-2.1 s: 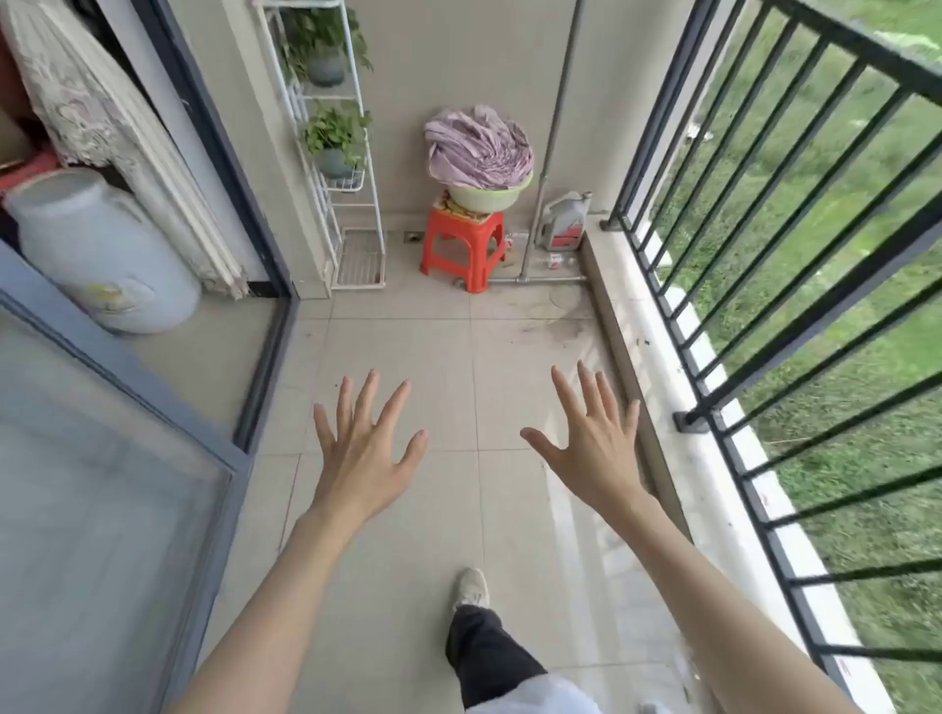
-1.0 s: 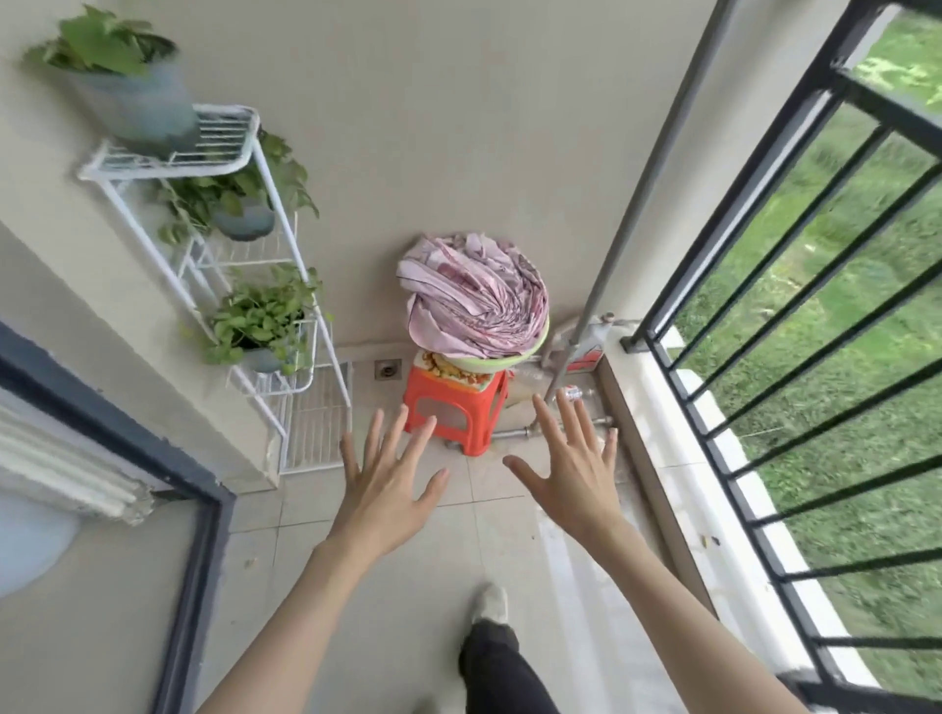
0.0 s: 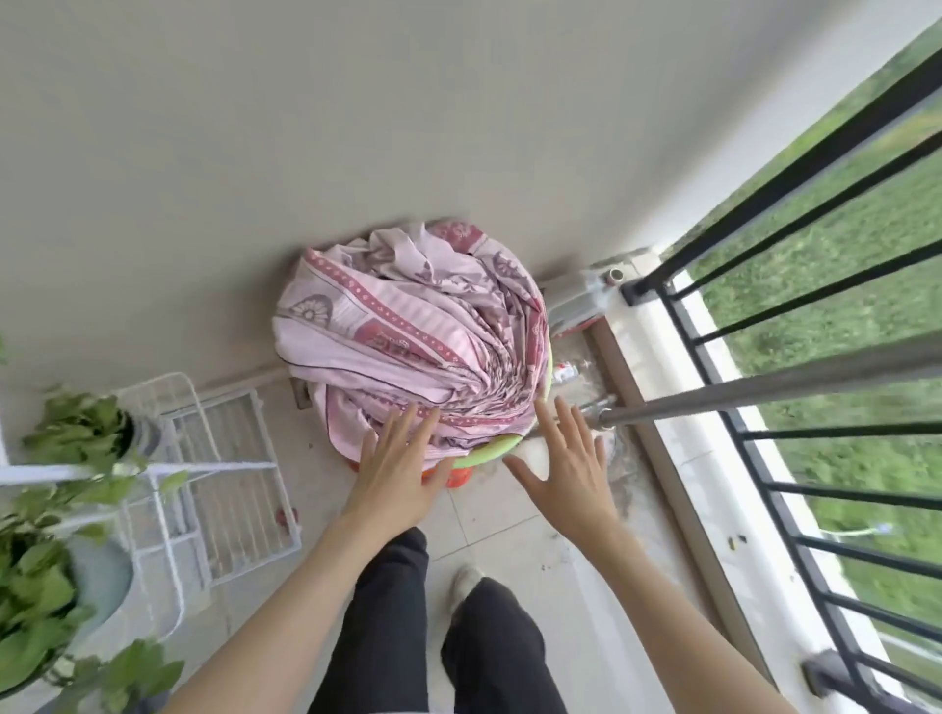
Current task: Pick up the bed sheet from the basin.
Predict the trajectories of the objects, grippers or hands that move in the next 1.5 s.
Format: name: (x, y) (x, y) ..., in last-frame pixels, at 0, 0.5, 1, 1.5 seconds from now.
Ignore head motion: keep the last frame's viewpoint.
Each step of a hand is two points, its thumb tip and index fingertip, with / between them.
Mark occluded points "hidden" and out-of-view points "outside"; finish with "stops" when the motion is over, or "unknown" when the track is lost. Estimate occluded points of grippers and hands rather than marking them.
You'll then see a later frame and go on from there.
left hand: (454, 451)/(434, 403) (486, 377)/(448, 329) (507, 358)/(462, 327) (476, 344)/(447, 303)
right hand: (505, 452)/(536, 390) (531, 361)/(527, 373) (540, 356)/(489, 362) (560, 398)/(521, 407)

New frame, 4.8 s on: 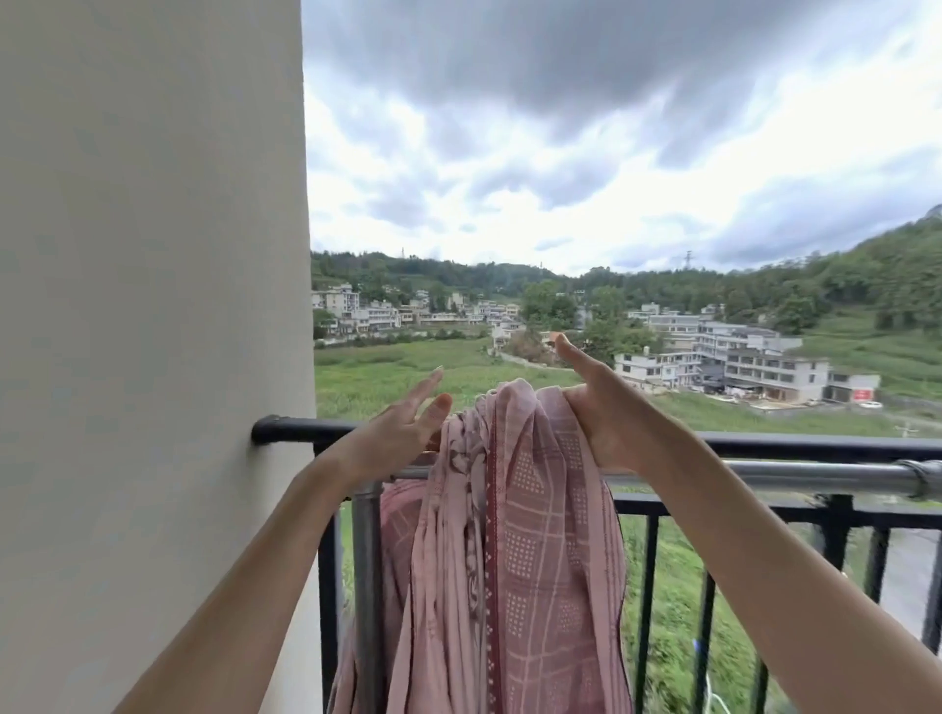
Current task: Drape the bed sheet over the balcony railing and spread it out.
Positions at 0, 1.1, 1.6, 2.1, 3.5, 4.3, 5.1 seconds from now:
pink patterned bed sheet: (503, 552) (532, 598) (566, 624) outside outside outside outside
left hand: (458, 397)/(451, 364) (493, 460)/(470, 441) (484, 469)/(462, 446) (415, 500)/(393, 475) outside/(217, 622) outside outside
right hand: (547, 342)/(508, 426) (562, 481)/(560, 475) (632, 483)/(632, 472) (667, 526)/(736, 493) outside/(350, 645) outside/(239, 677) (333, 684)/(415, 627)

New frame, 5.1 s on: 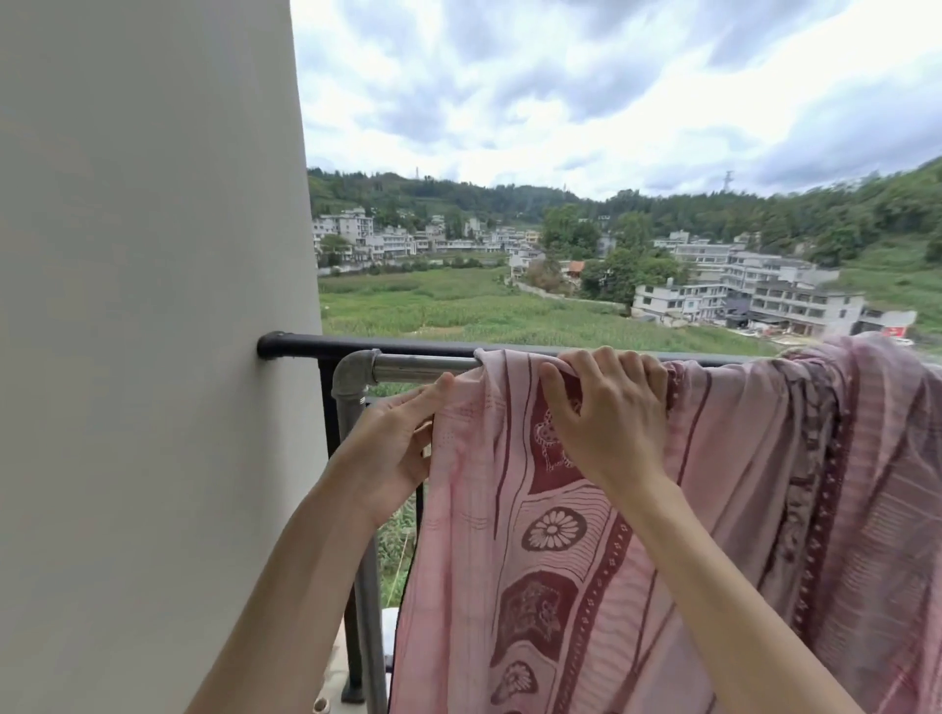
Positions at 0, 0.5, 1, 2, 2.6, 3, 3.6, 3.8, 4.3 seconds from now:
pink patterned bed sheet: (677, 530) (642, 496) (636, 484) (673, 496) (734, 490) (726, 492) (686, 482) (692, 486) (721, 472)
left hand: (462, 381)/(484, 382) (339, 356)/(343, 347) (349, 361)/(354, 359) (649, 364)/(632, 357) (718, 367)/(685, 370) (706, 369)/(677, 378) (675, 358)/(651, 369) (682, 360)/(655, 372) (672, 352)/(638, 363)
right hand: (546, 365)/(563, 368) (508, 377)/(522, 384) (558, 367)/(553, 373) (746, 390)/(748, 370) (818, 382)/(806, 371) (829, 410)/(909, 357) (827, 389)/(818, 399) (850, 382)/(832, 391) outside

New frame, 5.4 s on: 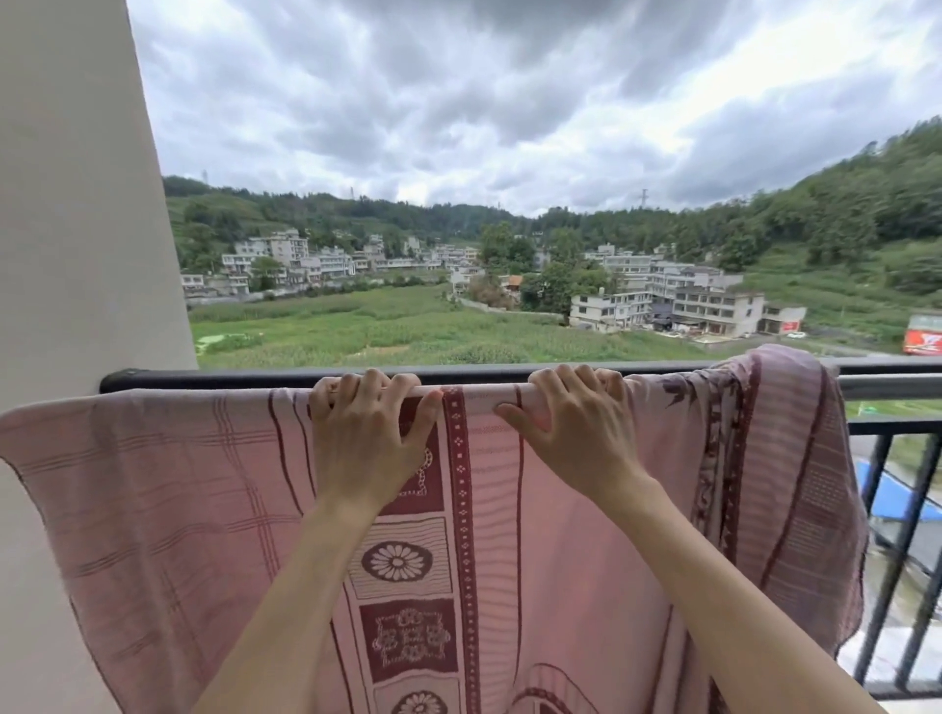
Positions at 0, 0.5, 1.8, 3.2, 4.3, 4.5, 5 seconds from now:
pink patterned bed sheet: (464, 545) (458, 560) (350, 591) (244, 570) (236, 570) (241, 581) (286, 615)
left hand: (434, 393)/(408, 396) (579, 415)/(582, 395) (387, 418)/(387, 386) (424, 384)/(428, 373) (332, 412)/(345, 394) (422, 427)/(431, 395) (339, 427)/(343, 429)
right hand: (500, 401)/(537, 399) (699, 408)/(717, 385) (613, 397)/(606, 394) (484, 412)/(486, 440) (498, 427)/(495, 443) (483, 432)/(478, 445) (557, 429)/(552, 438)

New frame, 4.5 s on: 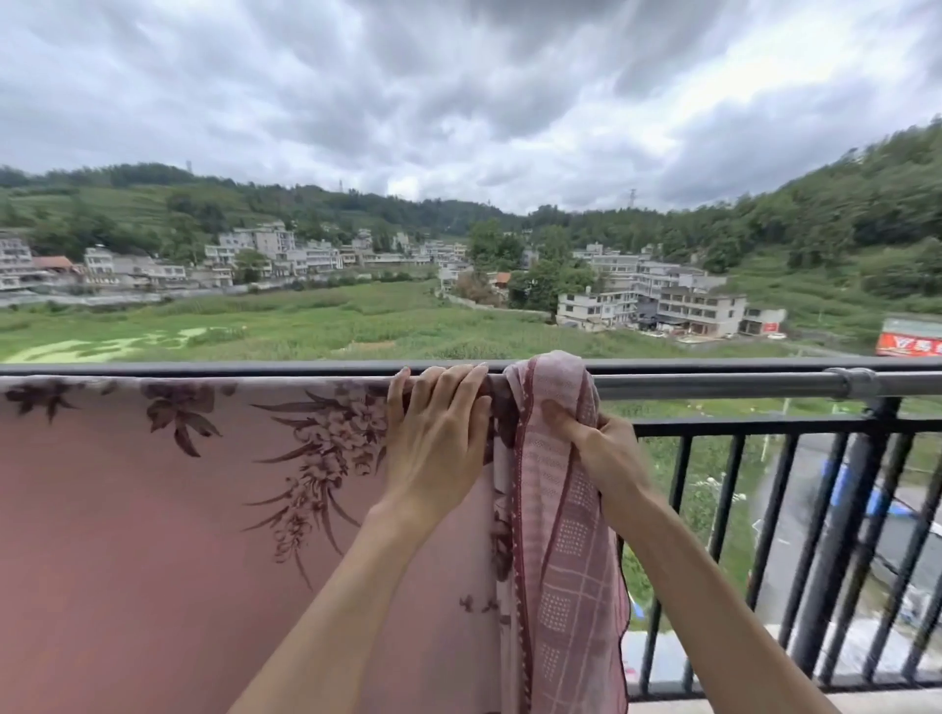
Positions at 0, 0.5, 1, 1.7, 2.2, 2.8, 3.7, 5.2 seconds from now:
pink patterned bed sheet: (309, 545) (360, 575) (304, 592) (320, 578) (267, 589) (229, 605) (240, 578) (351, 571)
left hand: (480, 398)/(481, 370) (400, 397)/(394, 402) (308, 411)/(315, 410) (412, 407)/(412, 412) (330, 418)/(339, 416) (255, 432)/(273, 427) (242, 426)/(258, 429) (416, 449)/(418, 434)
right hand: (537, 403)/(532, 416) (612, 400)/(606, 408) (588, 444)/(578, 453) (515, 391)/(511, 400) (516, 397)/(500, 397) (433, 462)/(448, 450) (514, 446)/(504, 446) (517, 447)/(526, 474)

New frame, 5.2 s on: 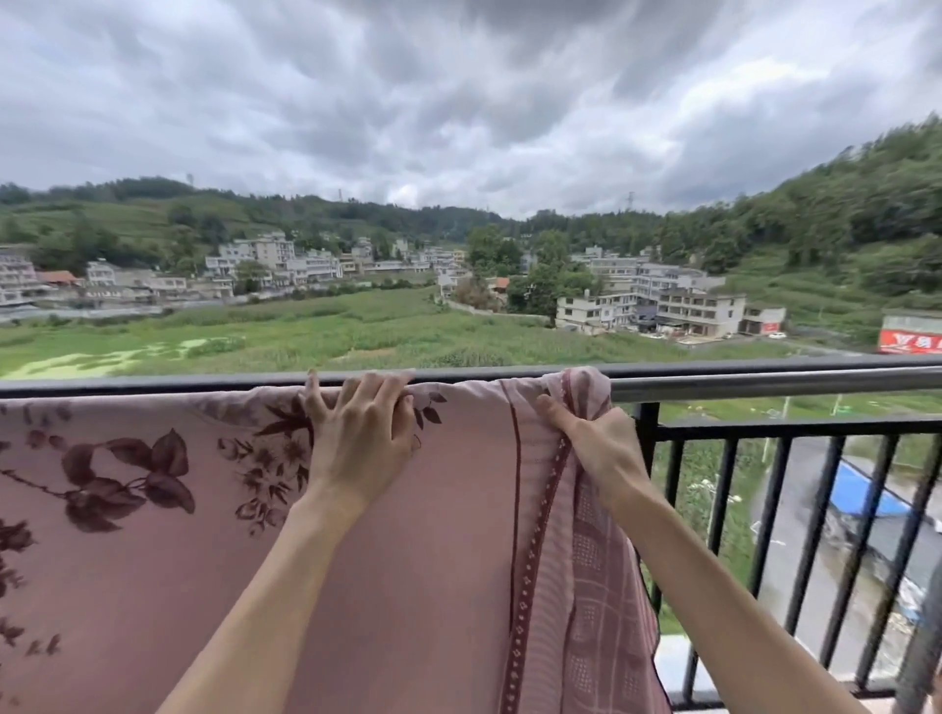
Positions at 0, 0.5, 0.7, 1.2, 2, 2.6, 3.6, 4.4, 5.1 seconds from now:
pink patterned bed sheet: (324, 552) (345, 546) (355, 522) (358, 487) (384, 473) (459, 463) (402, 454) (457, 464) (418, 431)
left hand: (409, 397)/(412, 382) (462, 391)/(461, 376) (428, 369)/(426, 366) (384, 361)/(379, 362) (390, 360)/(385, 356) (555, 357)/(537, 355) (434, 342)/(425, 348) (515, 351)/(508, 338) (549, 299)/(551, 306)
right hand: (537, 392)/(548, 429) (540, 370)/(543, 364) (575, 329)/(562, 353) (516, 347)/(507, 365) (574, 362)/(567, 377) (601, 357)/(595, 373) (604, 350)/(583, 365) (618, 332)/(600, 339) (516, 320)/(515, 308)

